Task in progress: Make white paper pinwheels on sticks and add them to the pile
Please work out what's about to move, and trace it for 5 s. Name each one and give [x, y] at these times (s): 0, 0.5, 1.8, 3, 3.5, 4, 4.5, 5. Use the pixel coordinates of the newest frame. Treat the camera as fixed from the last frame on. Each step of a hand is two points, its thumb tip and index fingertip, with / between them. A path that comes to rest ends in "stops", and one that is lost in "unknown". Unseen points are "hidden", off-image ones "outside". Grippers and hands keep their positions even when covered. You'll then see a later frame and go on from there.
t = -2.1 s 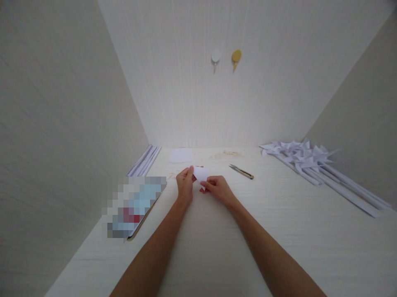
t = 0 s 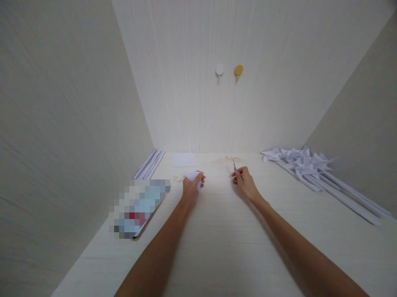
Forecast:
white paper square: [196, 178] [202, 181] [203, 180] [203, 181] [203, 181] [209, 186] [214, 185] [212, 183]
small metal thread snips: [236, 172] [221, 184] [217, 186] [215, 187] [216, 187] [228, 179] stops
left hand: [204, 174]/[202, 174] [210, 176]/[208, 178] [210, 176]/[211, 176] [210, 177]/[211, 176] [210, 177]/[210, 178] [218, 182]/[217, 185] [215, 177]/[220, 186] [216, 182]/[215, 180]
right hand: [235, 173]/[235, 174] [218, 179]/[213, 183] [214, 181]/[210, 188] [213, 182]/[211, 190] [214, 181]/[212, 190] [217, 178]/[218, 179] [220, 178]/[222, 182] [217, 180]/[218, 180]

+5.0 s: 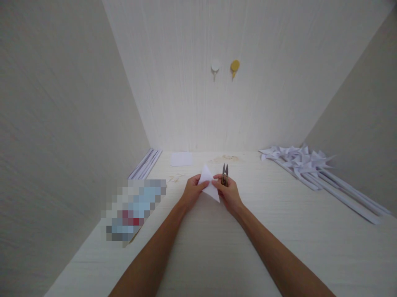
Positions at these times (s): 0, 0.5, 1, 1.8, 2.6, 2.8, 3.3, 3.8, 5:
white paper square: [208, 183] [211, 180] [205, 181] [214, 178] [211, 178] [211, 177] [212, 172] [214, 190] [210, 178]
small metal thread snips: [225, 178] [228, 176] [216, 181] [239, 176] [236, 176] [237, 176] [236, 176] hidden [238, 176]
left hand: [211, 182]/[211, 180] [206, 175]/[208, 178] [207, 182]/[207, 178] [206, 177]/[203, 174] [200, 173]/[197, 170] [198, 171]/[197, 168] [210, 177]/[211, 178] [199, 172]/[209, 182] [209, 177]/[206, 173]
right hand: [212, 180]/[214, 179] [217, 177]/[221, 182] [206, 187]/[209, 180] [227, 173]/[232, 180] [222, 176]/[230, 183] stops

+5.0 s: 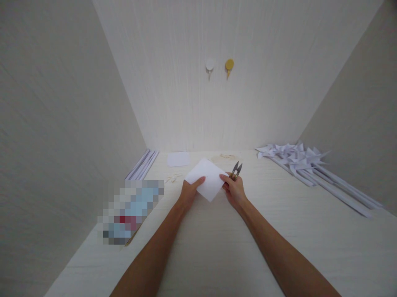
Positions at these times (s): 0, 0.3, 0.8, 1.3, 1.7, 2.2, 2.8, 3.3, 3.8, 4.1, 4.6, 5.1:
white paper square: [207, 177] [207, 173] [198, 162] [196, 156] [198, 157] [197, 156] [197, 155] [197, 154] [197, 154] [198, 154] [196, 155] [200, 159]
small metal thread snips: [235, 174] [240, 173] [230, 175] [213, 177] [211, 180] stops
left hand: [206, 176]/[203, 172] [205, 176]/[203, 179] [203, 173]/[200, 177] [201, 168]/[198, 171] [205, 167]/[201, 169] [204, 166]/[199, 169] [203, 166]/[200, 169] [204, 167]/[202, 167] [204, 166]/[201, 169] [203, 166]/[200, 170] [201, 165]/[197, 166] [204, 167]/[201, 168]
right hand: [219, 175]/[225, 180] [224, 171]/[228, 176] [229, 166]/[224, 171] [212, 174]/[207, 177] [210, 176]/[206, 180] [208, 177]/[203, 182] stops

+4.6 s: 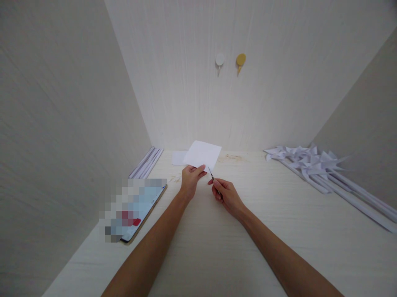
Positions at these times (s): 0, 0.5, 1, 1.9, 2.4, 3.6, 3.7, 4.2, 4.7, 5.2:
white paper square: [202, 155] [206, 159] [206, 158] [205, 158] [208, 160] [209, 161] [209, 161] [209, 161] [208, 162] [194, 152]
left hand: [207, 166]/[203, 166] [210, 168]/[206, 169] [209, 168]/[206, 170] [206, 165]/[203, 163] [209, 168]/[206, 166] [210, 170]/[208, 168] [210, 170]/[208, 168] [210, 170]/[207, 168] [197, 163]/[195, 164] [198, 166]/[192, 169]

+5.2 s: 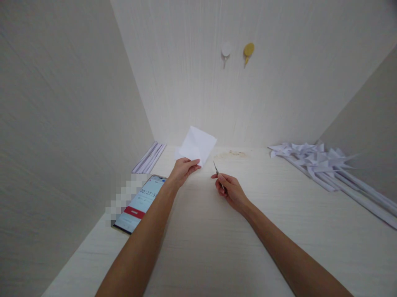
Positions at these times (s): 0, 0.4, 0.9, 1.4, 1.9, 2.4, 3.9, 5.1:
white paper square: [198, 147] [204, 147] [205, 148] [206, 148] [206, 148] [208, 148] [212, 153] [212, 155]
left hand: [202, 161]/[196, 164] [210, 161]/[208, 163] [210, 161]/[207, 165] [211, 161]/[208, 165] [212, 162]/[210, 164] [212, 162]/[209, 165] [219, 167]/[216, 170] [211, 163]/[207, 159]

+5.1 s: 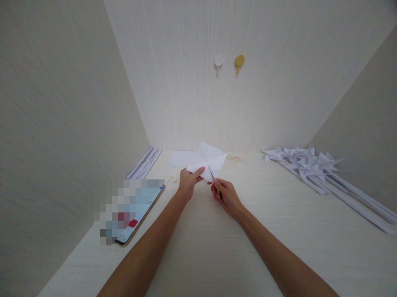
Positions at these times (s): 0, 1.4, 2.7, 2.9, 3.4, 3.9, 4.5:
white paper square: [207, 160] [208, 162] [184, 151] [190, 150] [198, 153] stops
left hand: [205, 168]/[202, 164] [206, 169]/[203, 166] [188, 158]/[183, 162] [196, 161]/[193, 163] [203, 165]/[201, 163] [204, 166]/[203, 165] [204, 165]/[204, 167]

